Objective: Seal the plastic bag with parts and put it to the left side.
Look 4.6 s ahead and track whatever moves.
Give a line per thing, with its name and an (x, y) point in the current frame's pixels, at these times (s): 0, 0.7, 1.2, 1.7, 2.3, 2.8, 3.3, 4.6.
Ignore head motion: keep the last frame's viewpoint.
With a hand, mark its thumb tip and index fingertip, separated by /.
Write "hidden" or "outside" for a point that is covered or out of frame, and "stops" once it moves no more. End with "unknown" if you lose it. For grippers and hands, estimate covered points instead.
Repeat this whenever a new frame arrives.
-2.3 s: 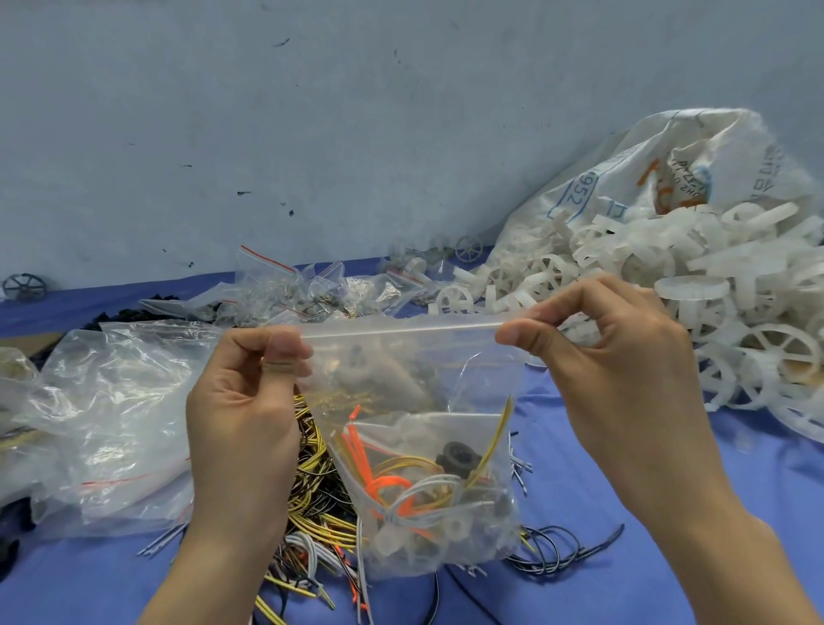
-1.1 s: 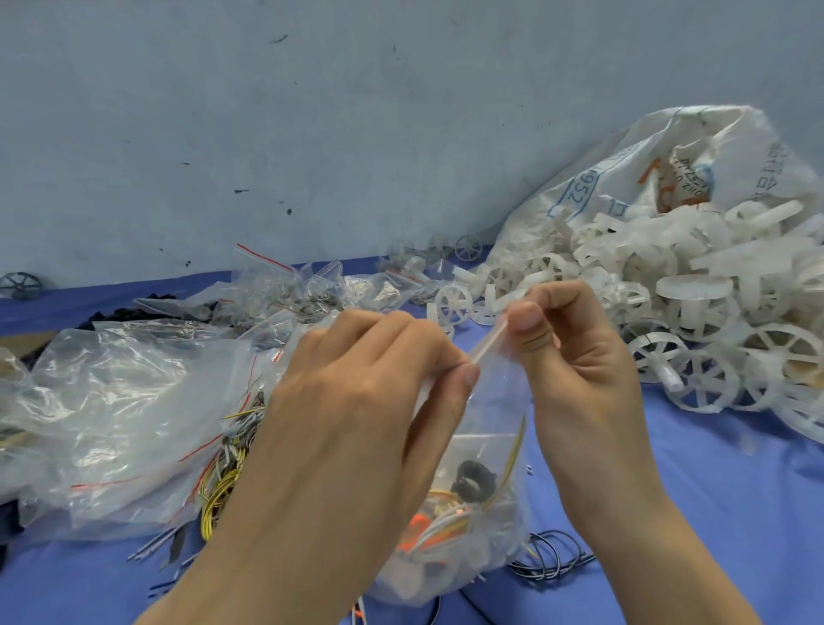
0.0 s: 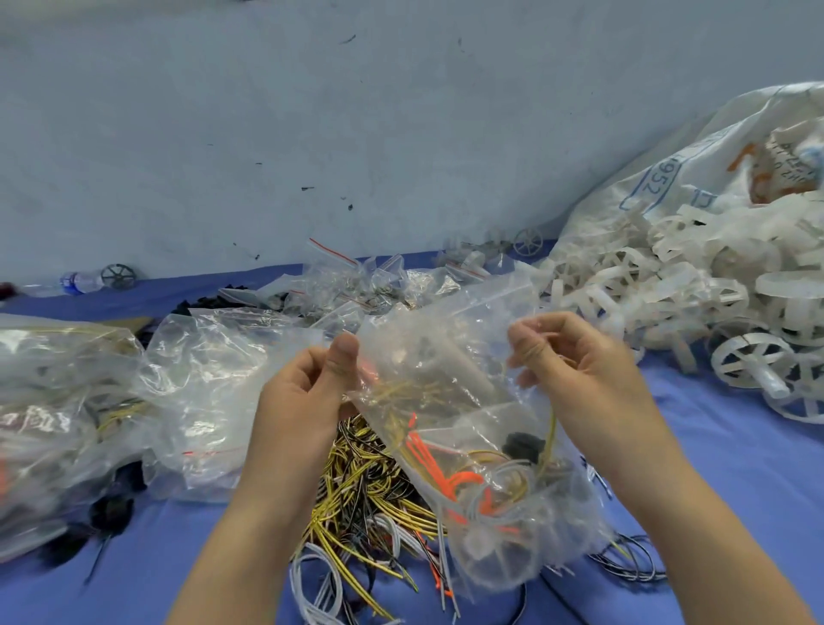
clear zip bag filled with parts: (474, 432) (446, 420) (240, 367) (81, 326) stops
new clear zip bag: (225, 399) (225, 399) (225, 399) (225, 399) (225, 399) (239, 387) (241, 388) (671, 343)
left hand: (349, 338)/(368, 372) (427, 395)/(433, 402) unknown
right hand: (514, 321)/(512, 337) (508, 305)/(497, 293) (418, 339)/(422, 309) (409, 353)/(412, 322) (465, 345)/(461, 319) (459, 349)/(454, 320) (458, 347)/(452, 320) (602, 355)/(586, 329)

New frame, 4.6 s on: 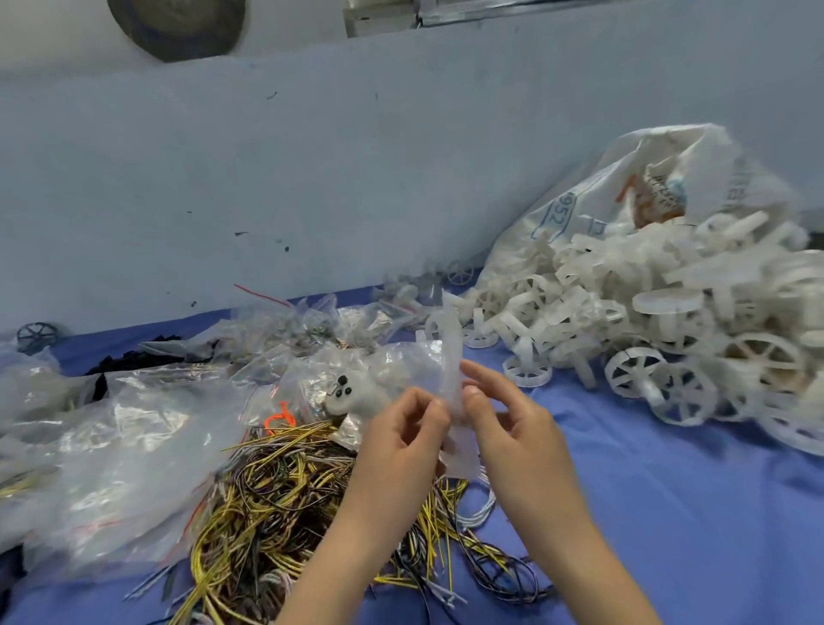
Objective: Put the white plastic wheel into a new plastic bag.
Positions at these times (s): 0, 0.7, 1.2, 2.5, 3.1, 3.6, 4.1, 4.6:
new clear zip bag: (435, 387) (417, 433) (455, 407) (601, 448) (634, 446) (637, 455) (621, 459) (598, 450)
white plastic wheel: (527, 366) (527, 366) (527, 366) (527, 366) (532, 369) (515, 329) (463, 379) (473, 427)
left hand: (450, 399)/(460, 422) (454, 424)/(469, 434) (493, 427)/(511, 448) (484, 390)/(490, 383) (506, 356)/(505, 350) (529, 349)/(517, 345) (456, 392)/(464, 390) (472, 441)/(471, 405)
right hand: (469, 385)/(453, 362) (465, 437)/(460, 430) (500, 404)/(491, 408) (484, 436)/(474, 447) (514, 448)/(506, 459) (539, 458)/(528, 473) (513, 437)/(497, 422) (487, 403)/(477, 393)

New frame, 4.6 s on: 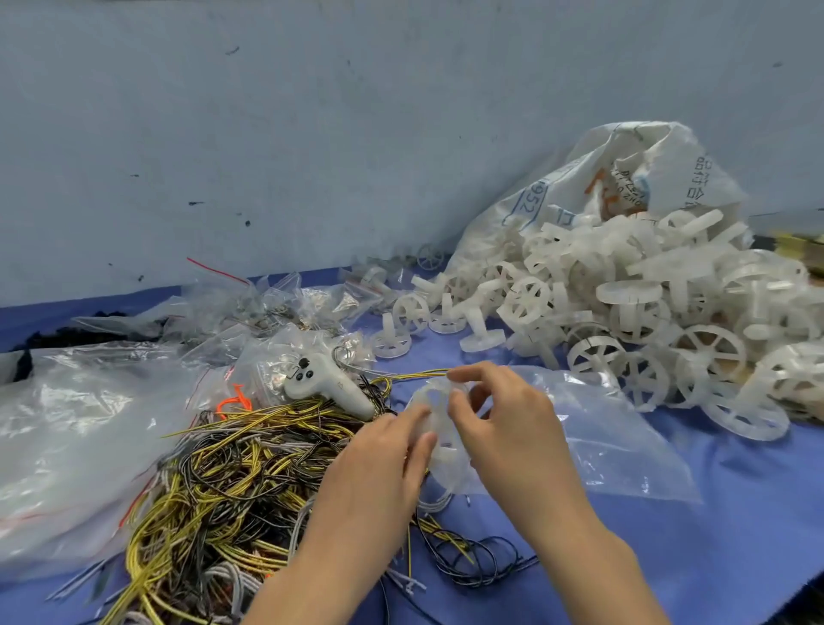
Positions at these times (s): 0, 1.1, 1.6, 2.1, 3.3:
new clear zip bag: (566, 436) (532, 419) (545, 438) (547, 445) (532, 442)
white plastic wheel: (438, 412) hidden (556, 407) (571, 419) (546, 416)
white plastic wheel: (482, 336) (482, 336) (482, 336) (482, 336) (468, 287)
right hand: (453, 388)/(444, 378) (398, 422)/(393, 423) (440, 413)/(442, 420) (451, 394)/(452, 411) (438, 402)/(434, 418)

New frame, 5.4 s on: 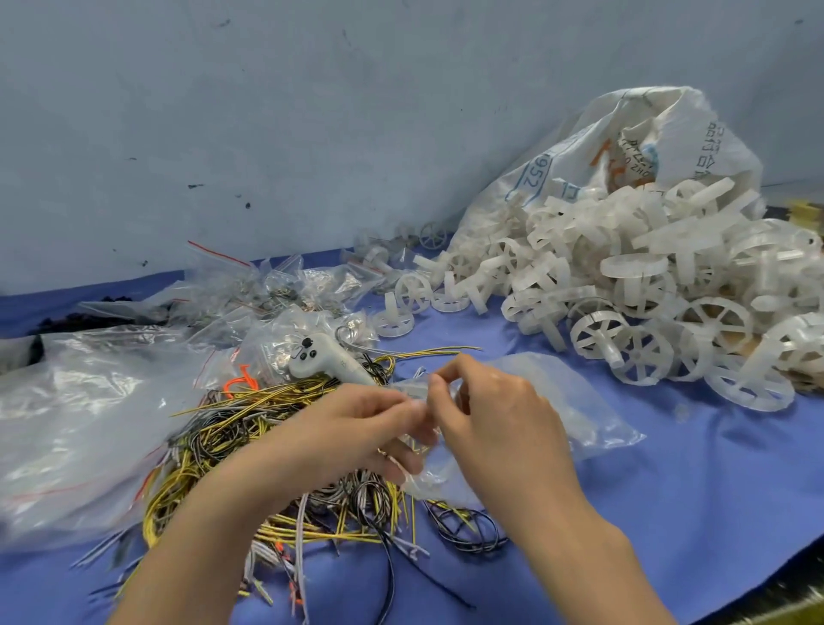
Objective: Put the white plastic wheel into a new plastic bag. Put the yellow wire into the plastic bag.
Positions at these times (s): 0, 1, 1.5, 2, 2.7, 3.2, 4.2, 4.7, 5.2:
new clear zip bag: (534, 423) (515, 425) (516, 424) (517, 420) (510, 420) (521, 422) (534, 419) (533, 424) (518, 428)
coiled yellow wire: hidden hidden hidden (290, 317) (398, 397) (413, 400) hidden hidden (561, 386)
left hand: (411, 402)/(428, 426) (308, 386)/(320, 386) (319, 396)/(324, 392) (280, 314)/(294, 311) (382, 384)/(401, 402) (454, 412)/(459, 445) unknown
right hand: (429, 376)/(442, 395) (440, 380)/(447, 398) (449, 377)/(454, 397) (453, 377)/(458, 394) (454, 371)/(457, 392) (427, 388)/(437, 399) (396, 402)/(403, 410) (415, 392)/(422, 403) (437, 375)/(444, 392)

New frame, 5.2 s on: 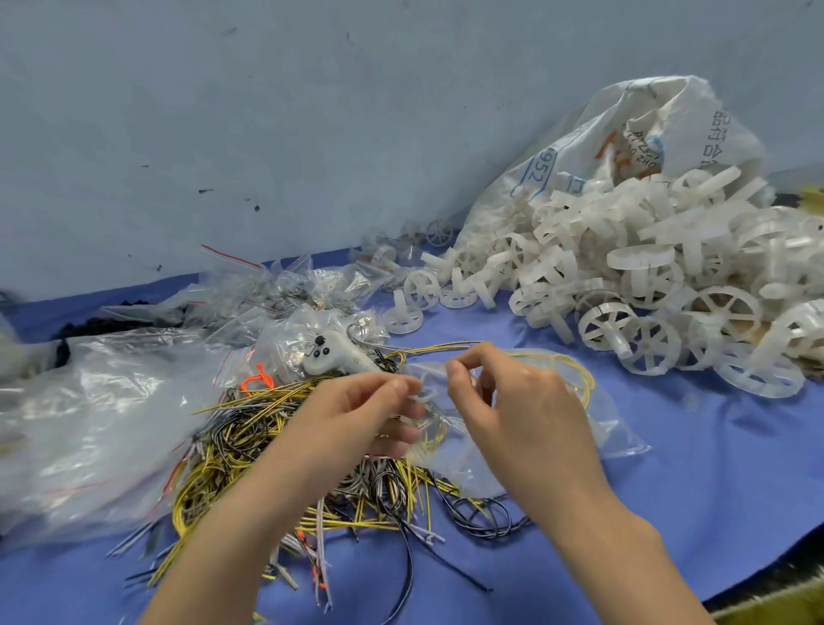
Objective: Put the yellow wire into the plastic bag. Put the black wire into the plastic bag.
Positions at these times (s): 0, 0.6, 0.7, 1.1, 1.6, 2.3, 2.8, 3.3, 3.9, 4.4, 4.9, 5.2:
new clear zip bag: (528, 415) (507, 424) (505, 423) (505, 424) (505, 420) (505, 420) (505, 420) (505, 420) (525, 418) (527, 419) (531, 419) (523, 420)
coiled yellow wire: (569, 374) (547, 378) (548, 377) (547, 377) (545, 376) (545, 376) (545, 376) (545, 376) (553, 384) (563, 386) (563, 386) (551, 388)
coiled black wire: hidden (348, 437) (344, 424) (315, 380) (271, 320) (416, 389) (443, 355) (419, 360) (501, 379) (554, 379) (559, 378) (550, 379)
left hand: (399, 384)/(425, 388) (334, 446)/(339, 428) (336, 431)/(341, 418) (283, 382)/(302, 382) (247, 323)/(260, 290) (400, 356)/(416, 358) (443, 381)/(477, 378) (385, 385)/(404, 372) (445, 420)/(468, 425) (446, 354)/(418, 352) (480, 349)/(444, 342) (447, 395)/(478, 415)
right hand: (449, 367)/(455, 383) (442, 375)/(446, 392) (444, 374)/(449, 391) (443, 374)/(448, 389) (435, 374)/(423, 344) (423, 373)/(426, 389) (457, 344)/(454, 371) (451, 353)/(441, 347) (423, 389)/(402, 368) (433, 393)/(406, 380) (435, 391)/(413, 371) (433, 381)/(415, 362)

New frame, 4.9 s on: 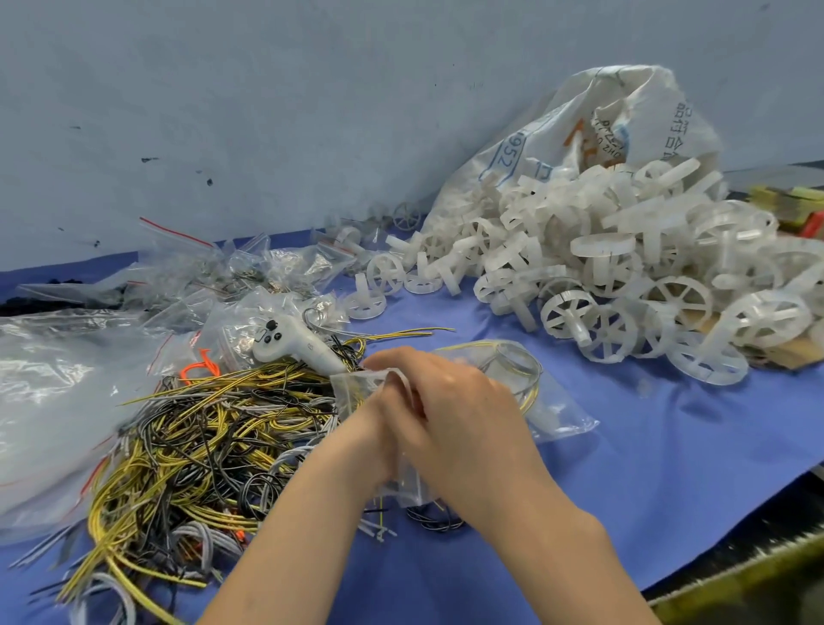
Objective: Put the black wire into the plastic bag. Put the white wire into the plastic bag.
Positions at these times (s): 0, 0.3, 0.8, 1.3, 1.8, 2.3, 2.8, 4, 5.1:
new clear zip bag: (483, 410) (476, 410) (432, 414) stops
coiled yellow wire: (518, 374) (507, 375) (502, 377) (496, 379) stops
coiled black wire: (515, 366) (508, 366) (506, 370) (511, 370) (491, 374) stops
coiled white wire: hidden hidden hidden (296, 450) (236, 333) (247, 347) (284, 320) (304, 342) (301, 359)
left hand: (435, 335)/(397, 327) (401, 384)/(432, 405) (305, 421)/(313, 428) (297, 429)/(296, 428) (213, 332)/(239, 306) (221, 343)/(252, 314) (222, 337)/(277, 353) (263, 378)/(287, 399) (281, 388)/(313, 425)
right hand: (386, 380)/(363, 358) (385, 369)/(367, 349) (401, 348)/(383, 336) (405, 350)/(388, 341) (371, 364)/(363, 355) (285, 381)/(298, 331) (311, 340)/(309, 374) (307, 332)/(299, 355) (309, 337)/(302, 334)

